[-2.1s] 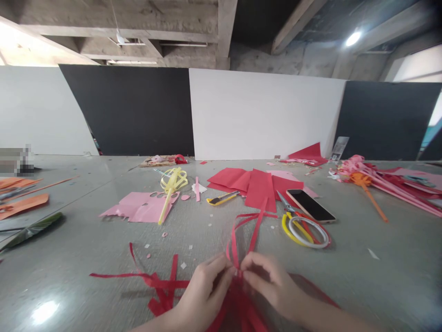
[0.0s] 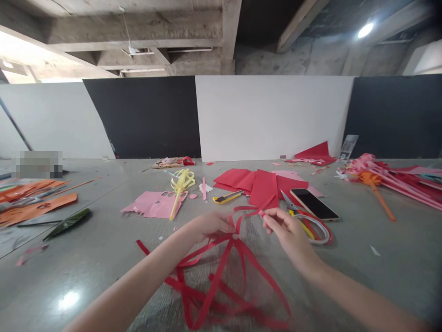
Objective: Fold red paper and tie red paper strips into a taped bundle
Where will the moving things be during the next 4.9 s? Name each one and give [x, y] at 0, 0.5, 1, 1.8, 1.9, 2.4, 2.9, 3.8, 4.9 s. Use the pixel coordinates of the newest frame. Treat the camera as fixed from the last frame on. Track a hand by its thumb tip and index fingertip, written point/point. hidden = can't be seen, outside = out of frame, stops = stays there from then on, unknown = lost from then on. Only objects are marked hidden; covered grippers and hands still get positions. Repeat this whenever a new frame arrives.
bundle of red paper strips: [224, 263] [227, 253] [234, 250] [230, 246] [228, 241] [189, 198] [202, 213] [236, 253] [231, 270]
left hand: [239, 231]/[236, 233] [239, 211]/[237, 212] [243, 208]/[239, 209] [235, 204]/[232, 204] [231, 198]/[228, 200] [175, 165]/[178, 164] unknown
right hand: [265, 215]/[263, 220] [256, 225]/[255, 224] [258, 222]/[257, 220] [258, 224]/[258, 221] [259, 225]/[259, 222] [291, 194]/[293, 192] [302, 189]/[305, 190] [264, 227]/[260, 231] [279, 273]/[260, 266]

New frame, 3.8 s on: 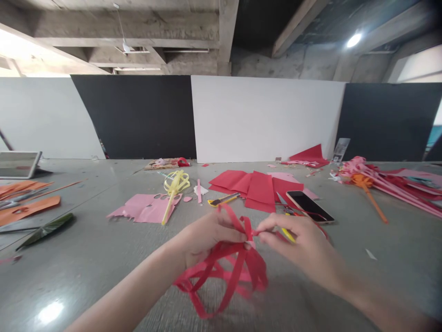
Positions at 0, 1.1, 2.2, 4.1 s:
bundle of red paper strips: [231, 263] [226, 284] [225, 286] [203, 260]
left hand: [247, 241]/[252, 239] [245, 265]/[249, 270] [248, 266]/[251, 271] [213, 239]/[214, 233]
right hand: [261, 234]/[257, 239] [278, 287]/[258, 278] [270, 284]/[256, 279] [308, 208]/[301, 209]

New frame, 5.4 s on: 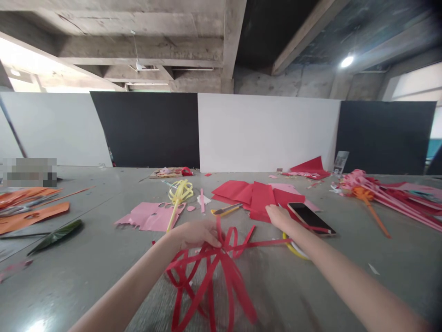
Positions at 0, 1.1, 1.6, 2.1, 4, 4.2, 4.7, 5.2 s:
bundle of red paper strips: [215, 266] [214, 270] [216, 268] hidden [219, 275] stops
single red paper strip: hidden [289, 191] [303, 191] [285, 203] [278, 207] [259, 226] [254, 235] [252, 227]
left hand: [221, 248]/[225, 242] [225, 257]/[226, 253] [229, 259]/[227, 252] unknown
right hand: [266, 216]/[266, 212] [284, 177]/[280, 168] [298, 178]/[299, 169] [280, 189]/[277, 185] [296, 179]/[310, 174] [260, 212]/[260, 198] [255, 239]/[254, 245] [254, 226]/[251, 229]

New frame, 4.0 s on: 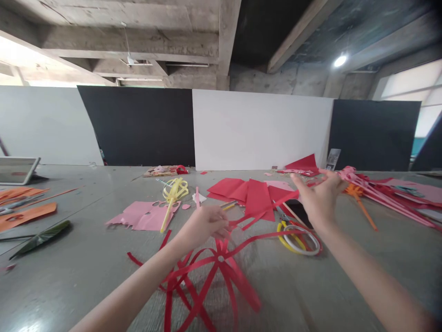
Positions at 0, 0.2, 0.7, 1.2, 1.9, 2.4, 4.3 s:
single red paper strip: [273, 204] [254, 223] [248, 232] [247, 224] [246, 228] [244, 229] [256, 219]
left hand: [230, 221]/[227, 222] [239, 234]/[239, 238] [247, 230]/[247, 242] [239, 221]/[243, 223] [240, 227]/[246, 235] [239, 230]/[247, 237] [187, 211]/[188, 206]
right hand: [290, 176]/[303, 171] [254, 209]/[254, 196] [250, 236]/[249, 242] [248, 223]/[245, 227] [247, 228]/[238, 230] [247, 229]/[236, 233] [261, 213]/[257, 217]

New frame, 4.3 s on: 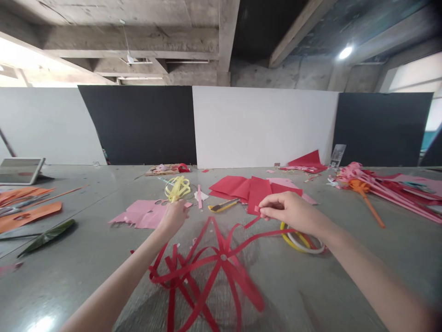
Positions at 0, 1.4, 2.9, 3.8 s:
bundle of red paper strips: [214, 272] [233, 275] [231, 279] [214, 255]
single red paper strip: [258, 217] [336, 285] [336, 287] hidden
left hand: [188, 209]/[189, 204] [253, 257]/[250, 262] [252, 255]/[241, 263] [233, 229]/[227, 229]
right hand: [263, 211]/[259, 215] [278, 280]/[255, 267] [272, 284]/[253, 274] [281, 230]/[271, 227]

